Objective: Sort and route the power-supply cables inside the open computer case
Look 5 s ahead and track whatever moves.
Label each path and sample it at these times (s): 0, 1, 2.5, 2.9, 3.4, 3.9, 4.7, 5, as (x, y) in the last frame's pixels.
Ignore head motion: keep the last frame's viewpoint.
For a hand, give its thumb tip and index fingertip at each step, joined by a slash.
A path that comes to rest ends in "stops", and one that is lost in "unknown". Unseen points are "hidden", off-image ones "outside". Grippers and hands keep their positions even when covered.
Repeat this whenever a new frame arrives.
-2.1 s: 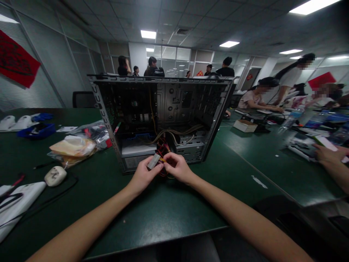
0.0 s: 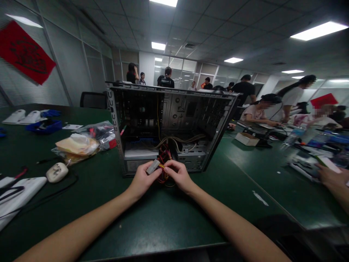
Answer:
multicolored power cable bundle with white connector: (160, 164) (159, 165) (160, 164) (159, 166) (160, 167) (160, 167) (156, 175) (155, 174)
left hand: (163, 170)/(162, 170) (164, 169)/(163, 170) (162, 169)/(161, 170) (162, 170)/(161, 169) (162, 169)/(161, 172) (160, 173)/(161, 172) (165, 177)/(170, 172) (164, 175)/(170, 171)
right hand: (164, 168)/(164, 171) (164, 169)/(163, 170) (164, 168)/(164, 171) (166, 170)/(165, 172) (160, 178)/(163, 180) (159, 182)/(160, 180) (159, 186)/(158, 185) (159, 185)/(157, 183)

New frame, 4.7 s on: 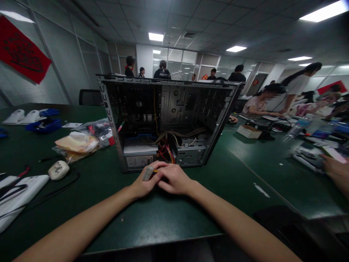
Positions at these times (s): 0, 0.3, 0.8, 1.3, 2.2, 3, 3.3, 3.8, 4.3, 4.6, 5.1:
multicolored power cable bundle with white connector: (155, 170) (155, 170) (153, 173) (149, 179) (151, 169) (151, 169) (154, 165) (159, 159) (159, 160) stops
left hand: (164, 172)/(169, 167) (163, 170)/(169, 166) (160, 172)/(168, 167) (161, 178)/(172, 169) (159, 170)/(172, 166) (159, 170)/(170, 164) (160, 168)/(166, 160) (157, 163)/(165, 169) (159, 164)/(168, 161) (160, 165)/(168, 163) (160, 166)/(166, 156)
right hand: (158, 182)/(157, 181) (159, 181)/(157, 179) (155, 182)/(158, 176) (153, 184)/(152, 178) (157, 178)/(161, 182) (158, 177)/(159, 182) (159, 171)/(160, 178) (162, 165)/(164, 173) (159, 168)/(158, 171) stops

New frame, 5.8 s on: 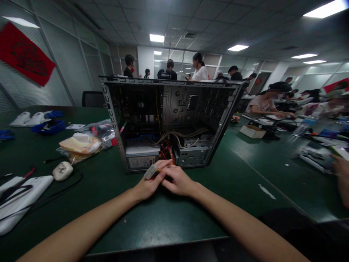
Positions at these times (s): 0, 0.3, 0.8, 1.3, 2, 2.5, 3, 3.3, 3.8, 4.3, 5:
multicolored power cable bundle with white connector: (158, 169) (162, 164) (142, 131) (136, 122) stops
left hand: (164, 173)/(171, 162) (167, 175)/(171, 162) (167, 172)/(173, 170) (167, 175)/(173, 176) (167, 177)/(174, 178) (168, 178)/(176, 176) (168, 179)/(175, 179) stops
right hand: (161, 179)/(158, 179) (163, 172)/(162, 173) (141, 138)/(145, 140) (139, 124)/(141, 125) (140, 121)/(144, 123) (142, 122)/(143, 125) (140, 123)/(142, 125) stops

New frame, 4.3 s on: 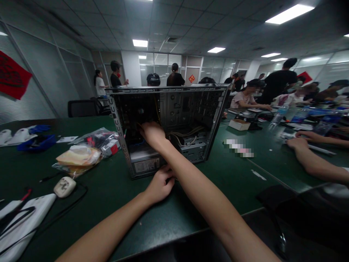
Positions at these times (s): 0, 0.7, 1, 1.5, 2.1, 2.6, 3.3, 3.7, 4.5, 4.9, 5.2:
multicolored power cable bundle with white connector: (140, 129) (139, 128) (142, 130) (139, 130) (153, 138) (173, 165) (172, 168) (177, 182) (170, 172) (172, 173) (175, 169)
left hand: (174, 179)/(183, 177) (174, 179)/(183, 177) (174, 179)/(181, 181) (176, 180)/(184, 173) (151, 148)/(154, 141) (175, 181)/(175, 181) (174, 183)/(177, 187) (176, 188)/(184, 186) (173, 173)/(173, 185) (179, 182)/(177, 192) (182, 178)/(181, 192)
right hand: (142, 129)/(144, 130) (140, 128)/(142, 130) (145, 134)/(143, 133) (143, 134)/(140, 136) (161, 152)/(160, 151) (176, 170)/(175, 173) (175, 172)/(177, 175) (176, 168)/(179, 173) (175, 175)/(174, 178) (175, 178)/(173, 182) (182, 176)/(179, 186)

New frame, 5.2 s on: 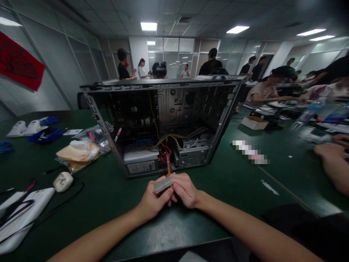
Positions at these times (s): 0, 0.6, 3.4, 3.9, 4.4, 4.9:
multicolored power cable bundle with white connector: (168, 177) (161, 179) (165, 181) (164, 178) (165, 184) (156, 169)
left hand: (174, 189)/(173, 202) (158, 180)/(168, 195) (162, 186)/(172, 194) (160, 185)/(171, 194) (163, 198)/(177, 183) (155, 184)/(162, 169)
right hand: (173, 188)/(170, 196) (163, 192)/(159, 187) unknown

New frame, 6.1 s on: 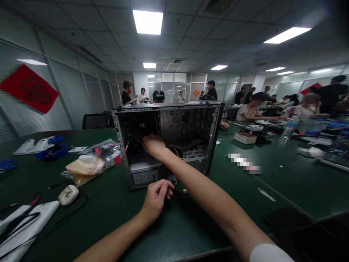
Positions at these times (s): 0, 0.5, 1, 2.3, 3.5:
multicolored power cable bundle with white connector: (142, 142) (139, 141) (143, 144) (174, 169) (177, 172)
left hand: (168, 181)/(174, 189) (163, 173)/(167, 174) (149, 161)/(156, 157) (174, 195)/(180, 181) (173, 175)/(174, 176)
right hand: (143, 141)/(145, 143) (140, 142)/(141, 143) (148, 147)/(152, 149) (175, 198)/(166, 190) (174, 176)/(170, 177)

